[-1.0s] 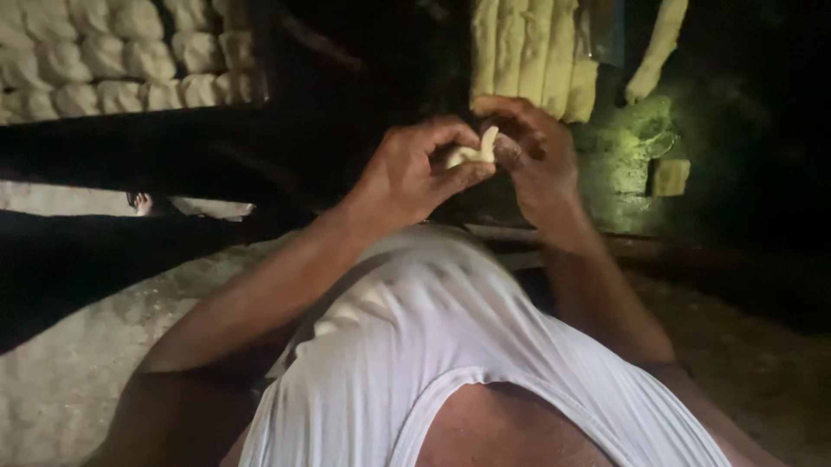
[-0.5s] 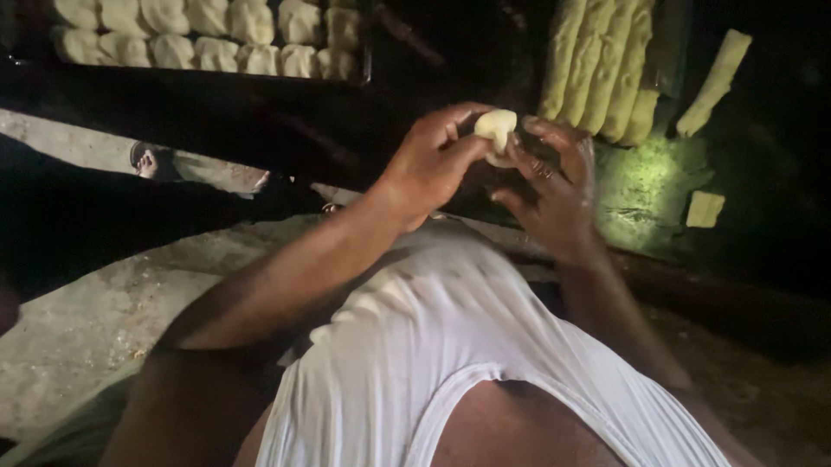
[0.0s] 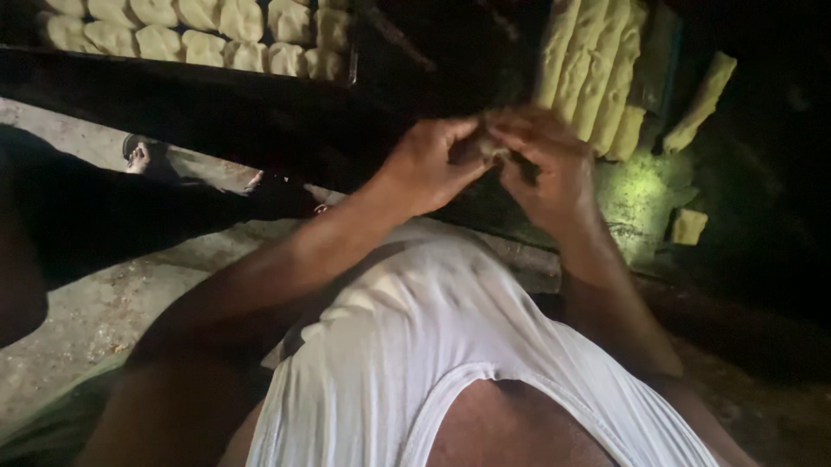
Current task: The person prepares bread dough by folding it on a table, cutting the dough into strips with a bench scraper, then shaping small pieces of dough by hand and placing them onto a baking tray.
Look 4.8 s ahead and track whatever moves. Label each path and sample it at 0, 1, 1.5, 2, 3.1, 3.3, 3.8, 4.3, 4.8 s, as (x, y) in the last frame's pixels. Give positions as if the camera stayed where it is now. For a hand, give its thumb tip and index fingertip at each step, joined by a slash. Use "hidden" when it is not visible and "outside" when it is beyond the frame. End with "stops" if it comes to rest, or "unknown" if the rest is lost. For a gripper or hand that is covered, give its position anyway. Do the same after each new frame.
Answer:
small dough piece: (491, 148) outside hidden hidden hidden hidden hidden hidden hidden
small dough piece: (688, 226) (688, 226) (688, 226) (688, 226) (563, 180) (557, 151) (566, 143) (541, 139) (499, 160)
left hand: (483, 161)/(482, 143) (355, 167)/(355, 142) (355, 179)/(356, 162) (352, 168)/(358, 152) (558, 188)/(560, 175) (537, 148)/(551, 161) (550, 158)/(544, 143) (535, 150)/(544, 140) (493, 176)/(500, 159)
right hand: (504, 141)/(499, 126) outside unknown

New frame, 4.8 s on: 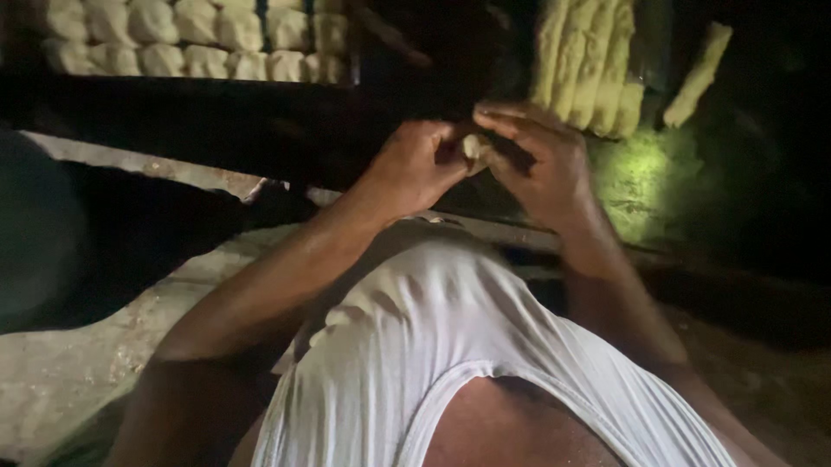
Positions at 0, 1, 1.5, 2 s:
left hand: (471, 167)/(477, 150) (310, 172)/(309, 134) (307, 159)/(301, 129) (316, 168)/(318, 142)

